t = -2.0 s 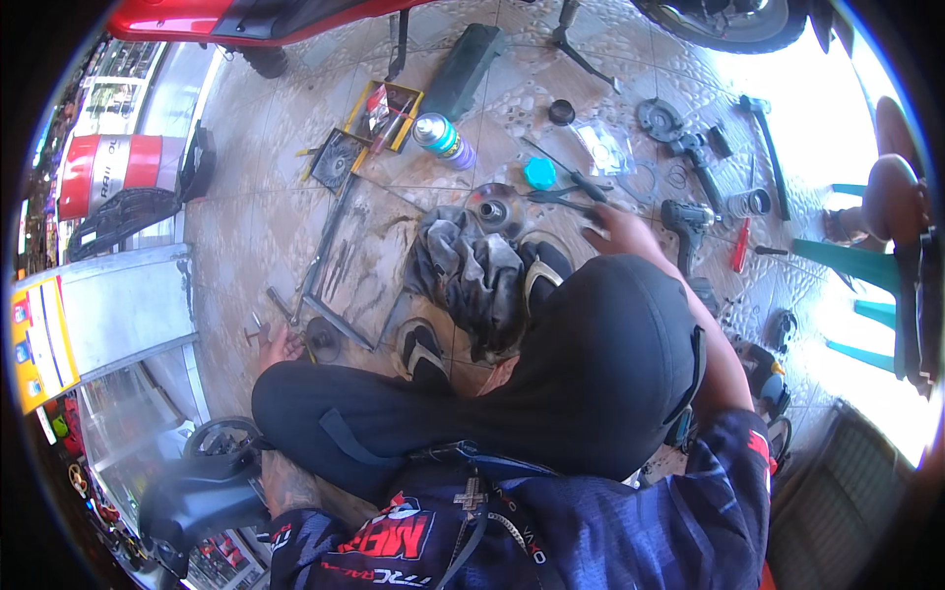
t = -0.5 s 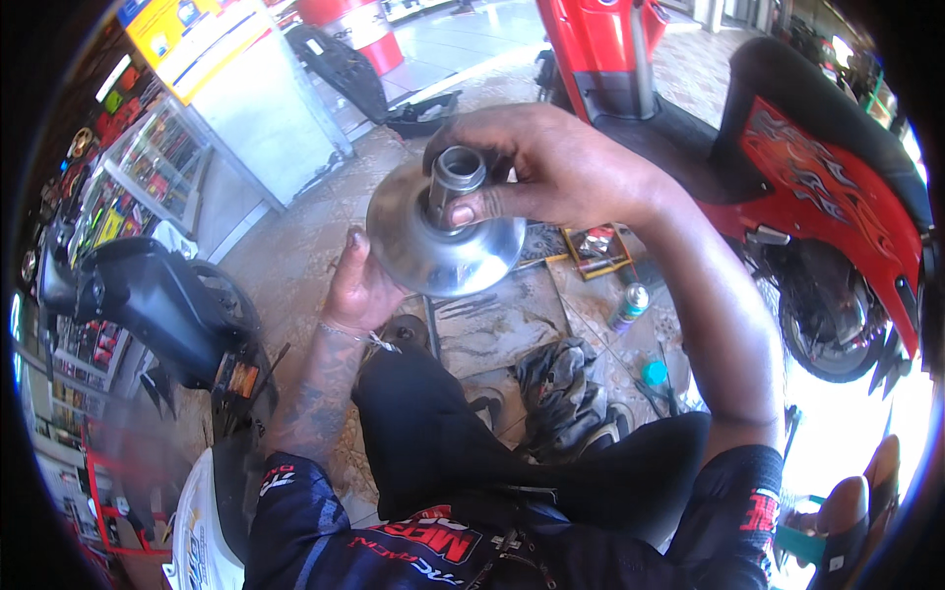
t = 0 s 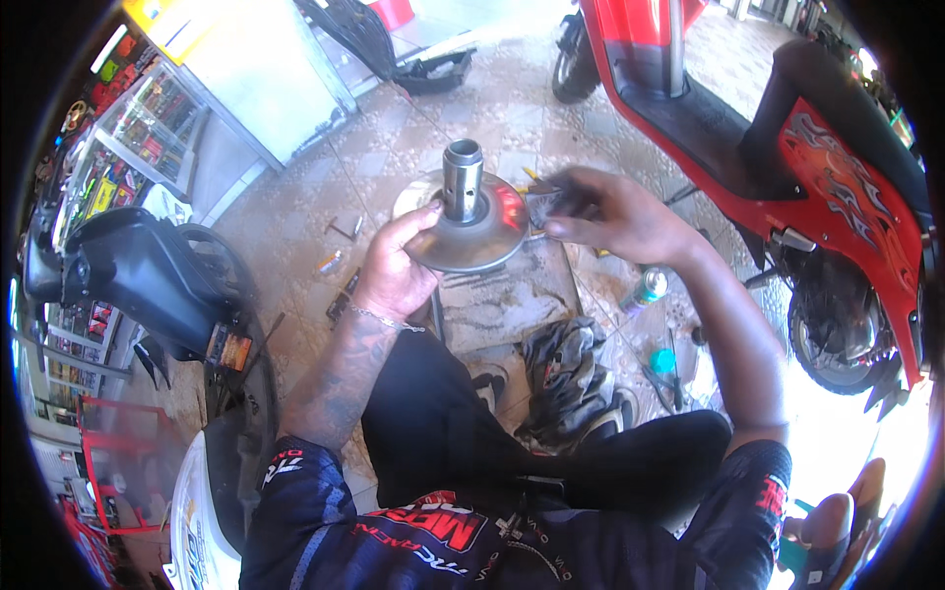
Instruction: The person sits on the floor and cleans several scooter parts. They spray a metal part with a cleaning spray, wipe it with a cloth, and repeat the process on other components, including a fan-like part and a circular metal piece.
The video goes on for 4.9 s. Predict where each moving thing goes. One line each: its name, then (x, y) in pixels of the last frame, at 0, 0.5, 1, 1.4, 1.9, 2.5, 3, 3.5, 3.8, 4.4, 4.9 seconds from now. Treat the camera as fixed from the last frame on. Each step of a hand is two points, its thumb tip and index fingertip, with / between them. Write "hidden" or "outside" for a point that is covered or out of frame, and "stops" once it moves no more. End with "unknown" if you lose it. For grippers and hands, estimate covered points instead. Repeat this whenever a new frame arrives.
teal and purple spray can: (645, 291) (648, 290) (672, 251) (615, 322) (588, 354) (591, 344) (584, 335) (588, 334) (603, 317) (580, 331) (596, 338)
left hand: (423, 209)/(451, 189) (443, 206)/(469, 197) (454, 196)/(474, 183) (459, 186)/(484, 172) (465, 200)/(490, 177) (462, 201)/(482, 182) (467, 196)/(491, 175) (456, 196)/(476, 179) (457, 195)/(478, 185) stops
right hand: (553, 236)/(546, 192) (640, 305)/(674, 278) (676, 246)/(725, 205) (574, 323)/(590, 230) (557, 352)/(566, 268) (561, 356)/(568, 274) (552, 350)/(559, 260) (556, 354)/(561, 271) (572, 336)/(583, 258) (548, 351)/(555, 268) (568, 361)/(569, 283)

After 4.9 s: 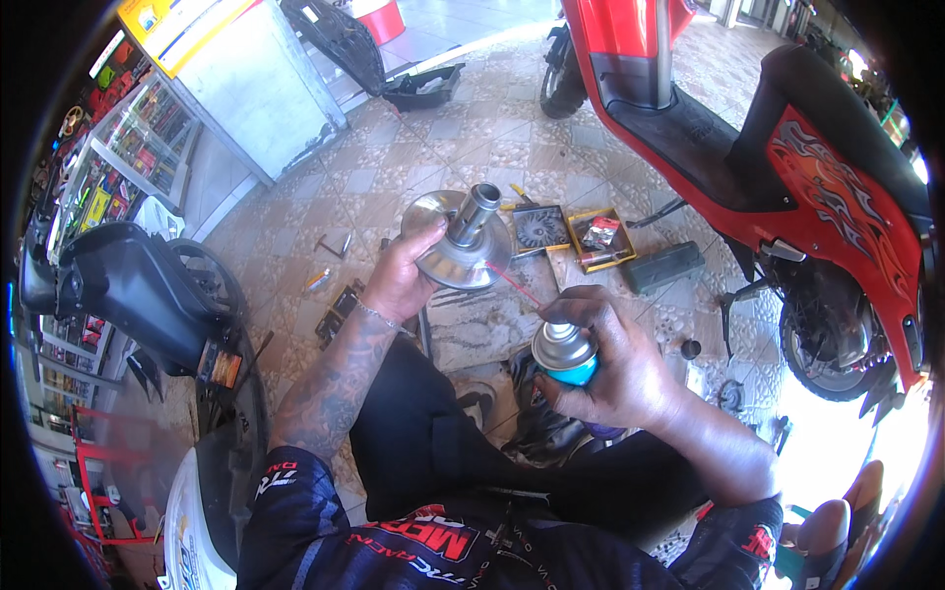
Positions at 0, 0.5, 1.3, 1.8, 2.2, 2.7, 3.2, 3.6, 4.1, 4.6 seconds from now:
teal and purple spray can: (570, 367) (544, 372) (543, 363) (561, 388) (562, 387) (532, 354) (538, 343) (615, 317) (614, 298) (625, 305)
left hand: (437, 220)/(463, 208) (438, 220)/(464, 204) (439, 217)/(467, 204) (435, 219)/(458, 207) (439, 220)/(463, 210) (421, 207)/(462, 205) (428, 209)/(466, 205) stops
right hand: (546, 386)/(546, 310) (520, 390)/(525, 312) (516, 381)/(524, 303) (542, 409)/(535, 340) (546, 410)/(536, 339) (510, 372)/(514, 295) (516, 359)/(516, 272) (592, 307)/(621, 207) (590, 285)/(595, 205) (600, 295)/(603, 222)

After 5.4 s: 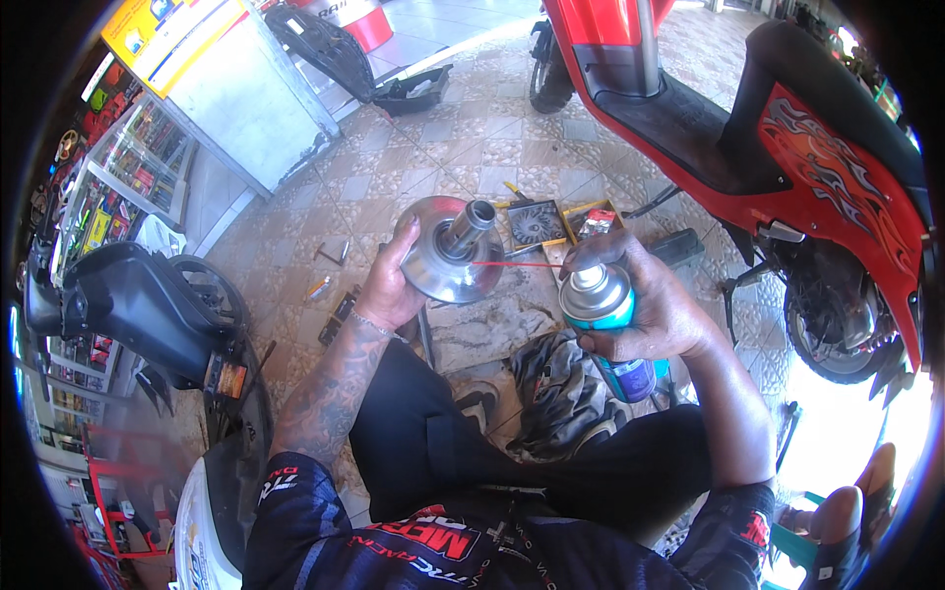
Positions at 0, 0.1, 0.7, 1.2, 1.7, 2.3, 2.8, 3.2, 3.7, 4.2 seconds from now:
metal pulley half with hollow shaft: (450, 248) (451, 247) (448, 250) (446, 250) (458, 252) (449, 257) (454, 260) (458, 259) (463, 260) (467, 260)
teal and purple spray can: (608, 324) (609, 325) (653, 305) (645, 320) stops
dirty gray cloth: (561, 391) (561, 391) (561, 391) (561, 391) (560, 388) (570, 375) (571, 374) (588, 377) (574, 383) (594, 373)
left hand: (411, 218)/(445, 208) (411, 218)/(446, 207) (408, 217)/(444, 214) (400, 216)/(436, 217) (417, 215)/(452, 220) (404, 224)/(440, 222) (412, 225)/(444, 224) (415, 224)/(449, 223) (422, 222)/(455, 224) (425, 225)/(458, 224)
right hand: (588, 347)/(575, 261) (587, 346)/(572, 261) (650, 283)/(675, 248) (630, 321)/(671, 295) (590, 393)/(603, 390) (617, 423)/(618, 418) (615, 409)/(610, 407) (666, 374)/(655, 370) (628, 416)/(633, 413) (667, 380)/(656, 374)

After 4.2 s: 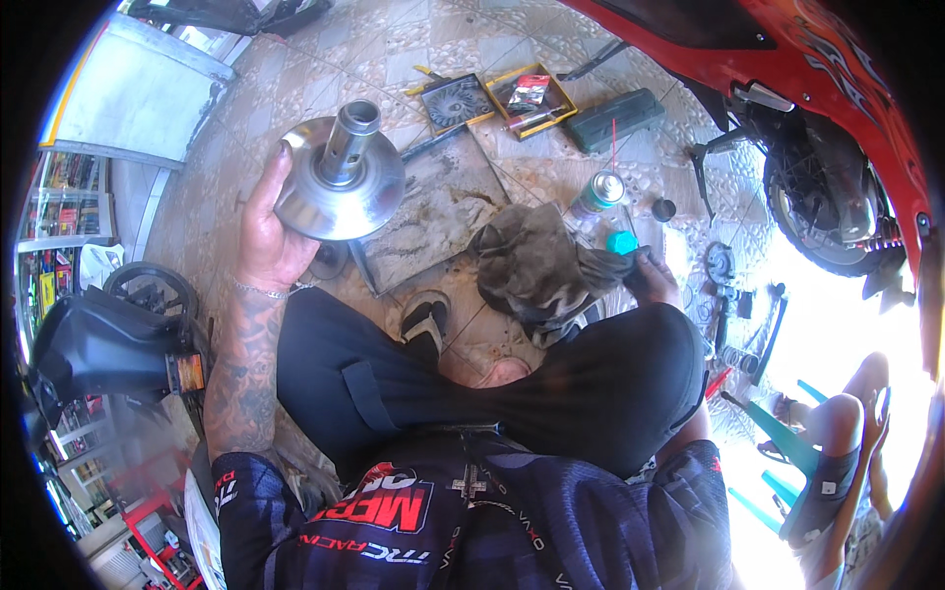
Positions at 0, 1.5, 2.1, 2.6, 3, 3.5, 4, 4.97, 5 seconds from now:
metal pulley half with hollow shaft: (340, 174) (342, 179) (345, 178) (352, 176) (355, 179) (358, 178) (339, 192) (323, 217) (323, 217)
dirty gray cloth: (543, 270) (530, 283) (551, 271) (536, 288) (533, 282) (593, 256) (646, 444) (429, 375) (434, 365)
left hand: (275, 152)/(318, 134) (280, 153)/(325, 140) (284, 150)/(329, 139) (290, 148)/(337, 135) (292, 149)/(340, 134) (304, 149)/(348, 135) (280, 170)/(325, 138) (262, 192)/(313, 155) (261, 193)/(311, 156)
right hand: (638, 264)/(624, 257) (571, 311)/(569, 304) (607, 232)/(597, 233) (570, 322)/(552, 321) (548, 336)/(530, 317) (586, 307)/(554, 281) (526, 379)/(536, 301) (463, 294)/(443, 225) (461, 281)/(440, 217)

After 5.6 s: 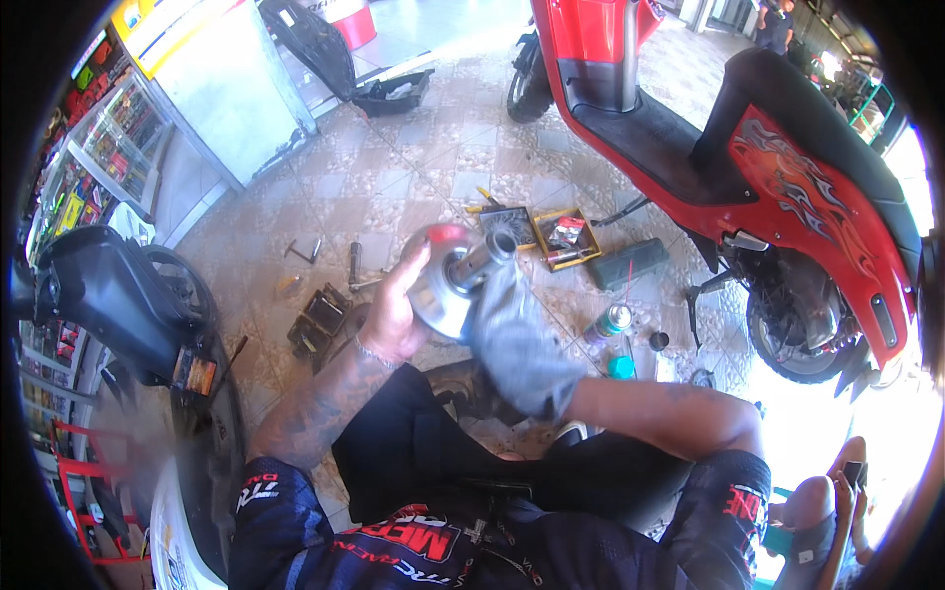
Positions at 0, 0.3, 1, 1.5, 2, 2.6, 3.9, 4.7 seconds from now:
metal pulley half with hollow shaft: (456, 277) (449, 273) (452, 276) (451, 275) (461, 285) (495, 286) (516, 339) (505, 308)
dirty gray cloth: (517, 344) (497, 364) (527, 347) (477, 355) (524, 329) (550, 313) (540, 295) (560, 299)
left hand: (423, 239)/(457, 231) (419, 243)/(449, 230) (418, 242)/(456, 231) (401, 241)/(453, 231) (420, 250)/(452, 232) (452, 252)/(493, 253) (487, 284)/(497, 300) (453, 241)/(490, 253)
right hand: (505, 325)/(492, 300) (469, 362)/(459, 343) (498, 369)/(494, 353) (456, 370)/(448, 347) (476, 347)/(469, 309) (503, 277)/(508, 253) (503, 314)/(473, 292) (513, 272)/(513, 245)

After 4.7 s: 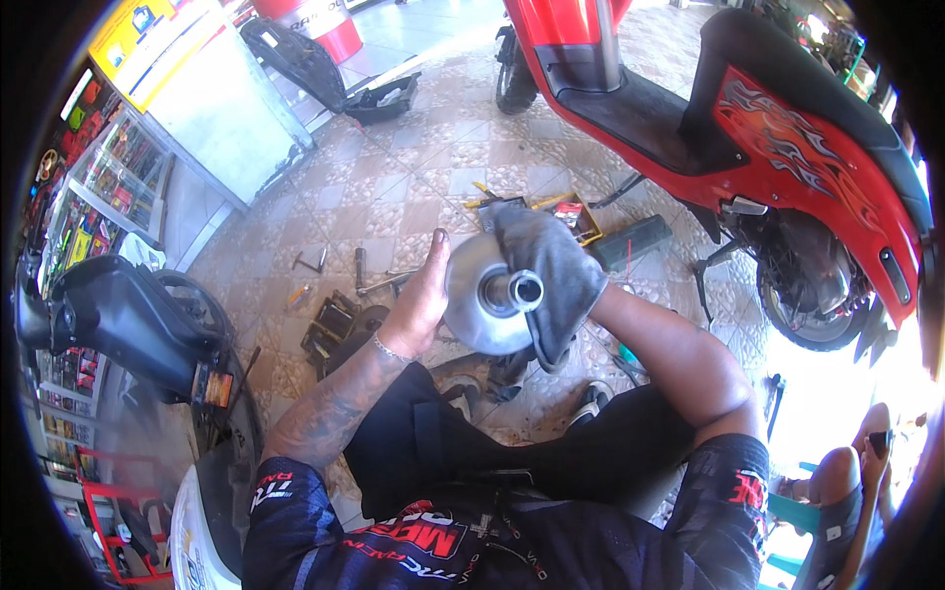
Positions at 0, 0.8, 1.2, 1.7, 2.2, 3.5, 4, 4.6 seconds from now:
metal pulley half with hollow shaft: (496, 294) (488, 318) (489, 338) (495, 299) (518, 217) (469, 245) (461, 263) (470, 259)
dirty gray cloth: (551, 280) (537, 283) (536, 300) (558, 284) (574, 269) (546, 288) (573, 336) (560, 346)
left hand: (435, 232)/(477, 241) (439, 235)/(487, 261) (446, 251)/(488, 279) (450, 241)/(477, 248) (473, 257)/(463, 214) (467, 276)/(438, 217) (441, 261)/(429, 228) (445, 250)/(441, 227)
right hand: (501, 257)/(499, 231) (489, 287)/(472, 256) (499, 327)/(474, 303) (502, 285)/(496, 238) (520, 246)/(524, 213) (547, 239)/(492, 225) (543, 384)/(506, 358) (627, 338)/(643, 325)

